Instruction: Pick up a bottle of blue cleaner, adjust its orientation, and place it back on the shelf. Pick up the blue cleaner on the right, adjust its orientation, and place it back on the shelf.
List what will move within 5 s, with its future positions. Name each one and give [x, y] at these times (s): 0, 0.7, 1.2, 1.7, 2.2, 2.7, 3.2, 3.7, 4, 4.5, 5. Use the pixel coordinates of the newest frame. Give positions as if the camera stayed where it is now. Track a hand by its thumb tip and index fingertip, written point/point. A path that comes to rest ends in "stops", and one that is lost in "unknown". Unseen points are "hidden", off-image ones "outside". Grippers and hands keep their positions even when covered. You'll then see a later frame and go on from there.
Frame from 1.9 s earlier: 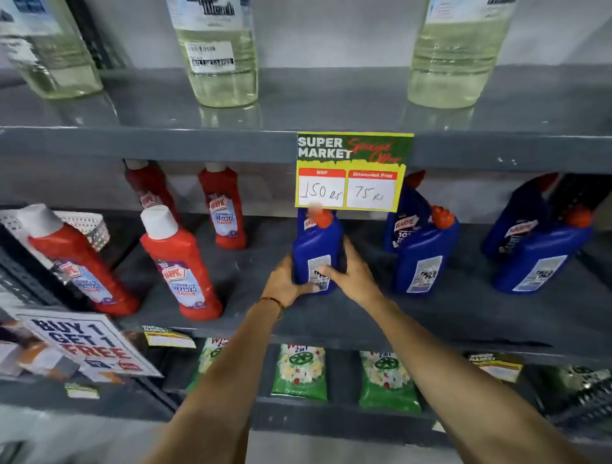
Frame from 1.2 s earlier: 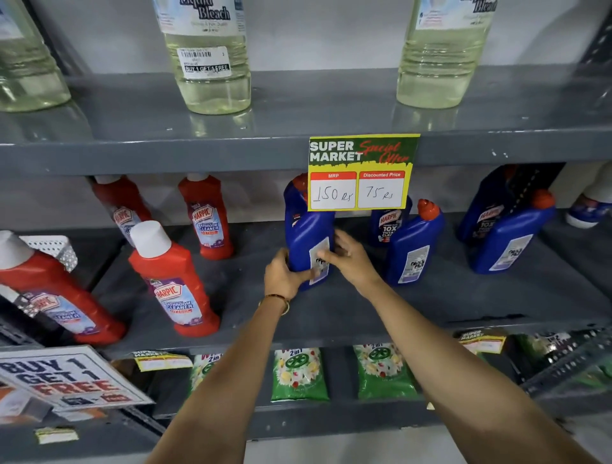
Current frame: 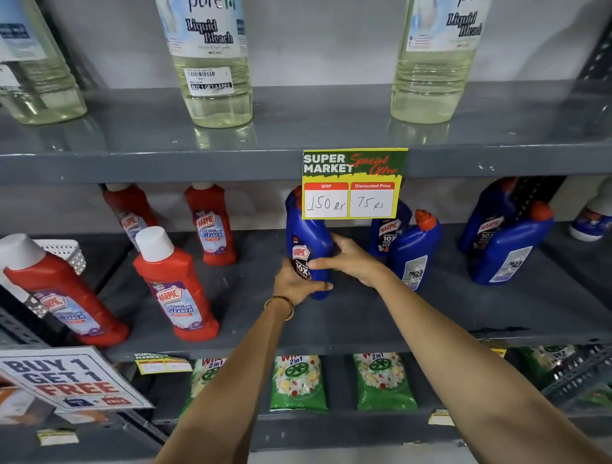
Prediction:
blue Harpic cleaner bottle: [311, 252] [307, 268] stops
blue Harpic cleaner bottle: [413, 254] [413, 254] [413, 254] [413, 254] [409, 254] [426, 242] [429, 255] [429, 238] [422, 253] [412, 260] [408, 261]
left hand: [335, 286]/[309, 265] [313, 298]/[292, 286] [317, 299]/[287, 281] [409, 297]/[370, 261] [410, 285]/[390, 262] [427, 273]/[404, 265] [436, 305]/[425, 278] [447, 279]/[400, 257] [419, 283]/[399, 268] [413, 288]/[386, 284] [480, 288]/[467, 307]
right hand: [309, 267]/[309, 240] [312, 279]/[313, 254] [354, 269]/[375, 253] [435, 270]/[456, 257] [414, 260]/[411, 254] [410, 258]/[419, 231] [427, 273]/[420, 241] [432, 256]/[431, 231] [433, 265]/[426, 240] [426, 274]/[419, 247] [505, 272]/[519, 262]

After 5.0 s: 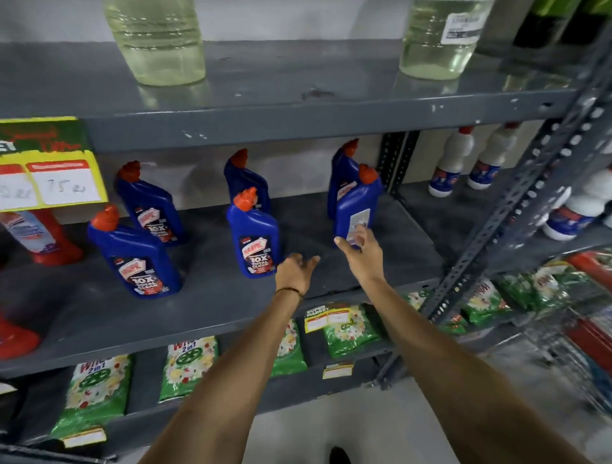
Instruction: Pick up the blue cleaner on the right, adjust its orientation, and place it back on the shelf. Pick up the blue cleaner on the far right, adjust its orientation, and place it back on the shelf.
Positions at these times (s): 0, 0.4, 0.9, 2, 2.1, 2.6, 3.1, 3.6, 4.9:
blue Harpic cleaner bottle: [357, 209] [356, 210] [359, 204] [365, 207] [363, 205] [365, 213] [364, 214] [364, 216] [379, 242]
left hand: [318, 255]/[309, 274] [355, 233]/[337, 221] [361, 223]/[345, 217] [387, 237]/[352, 222] [384, 238]/[349, 222] [361, 233]/[344, 228] [361, 232]/[349, 230] [361, 238]/[352, 239] [373, 266]/[357, 261]
right hand: [337, 237]/[357, 226] [364, 216]/[379, 210] [366, 207]/[364, 205] [363, 215]/[361, 195] [366, 213]/[363, 189] [375, 217]/[367, 191] [375, 226]/[372, 216] [373, 230]/[368, 228] [388, 257]/[380, 251]

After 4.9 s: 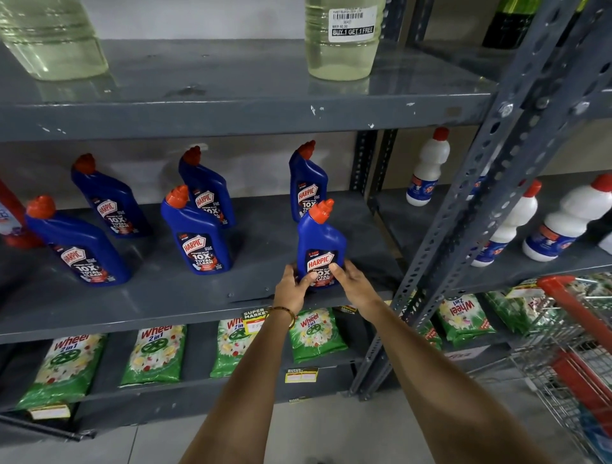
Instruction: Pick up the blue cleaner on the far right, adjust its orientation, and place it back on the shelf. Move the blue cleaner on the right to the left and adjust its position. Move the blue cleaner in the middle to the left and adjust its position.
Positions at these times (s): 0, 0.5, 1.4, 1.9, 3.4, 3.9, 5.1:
blue Harpic cleaner bottle: [195, 234] [195, 234] [195, 234] [195, 234] [192, 257] [190, 259] [185, 260]
left hand: [315, 273]/[303, 266] [317, 274]/[305, 266] [270, 278]/[255, 270] [186, 275]/[181, 273] [190, 286]/[188, 279] [187, 289]/[187, 278] [67, 286]/[78, 283]
right hand: [329, 264]/[327, 258] [330, 265]/[327, 258] [321, 276]/[340, 269] [246, 274]/[272, 276] [211, 283]/[219, 276] [208, 284]/[217, 280] [120, 291]/[161, 281]

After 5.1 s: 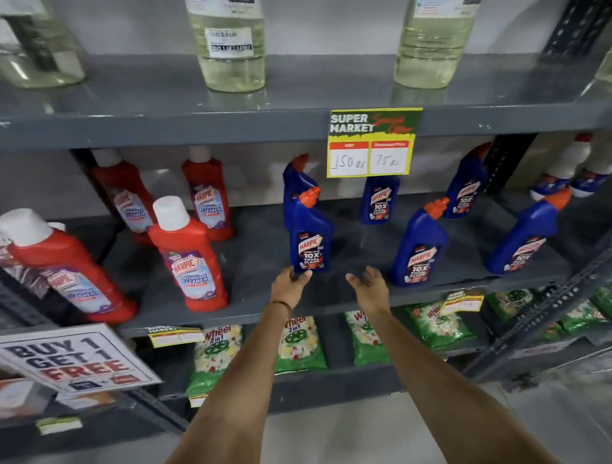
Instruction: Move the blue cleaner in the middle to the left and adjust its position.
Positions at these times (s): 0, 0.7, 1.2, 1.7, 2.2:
blue Harpic cleaner bottle: [310, 234] [310, 234] [317, 249] stops
left hand: [311, 270]/[300, 268] [303, 260]/[293, 254] [307, 278]/[296, 270] [307, 283]/[296, 275] [307, 283]/[296, 276]
right hand: [347, 274]/[366, 267] [318, 261]/[319, 251] [327, 280]/[328, 272] stops

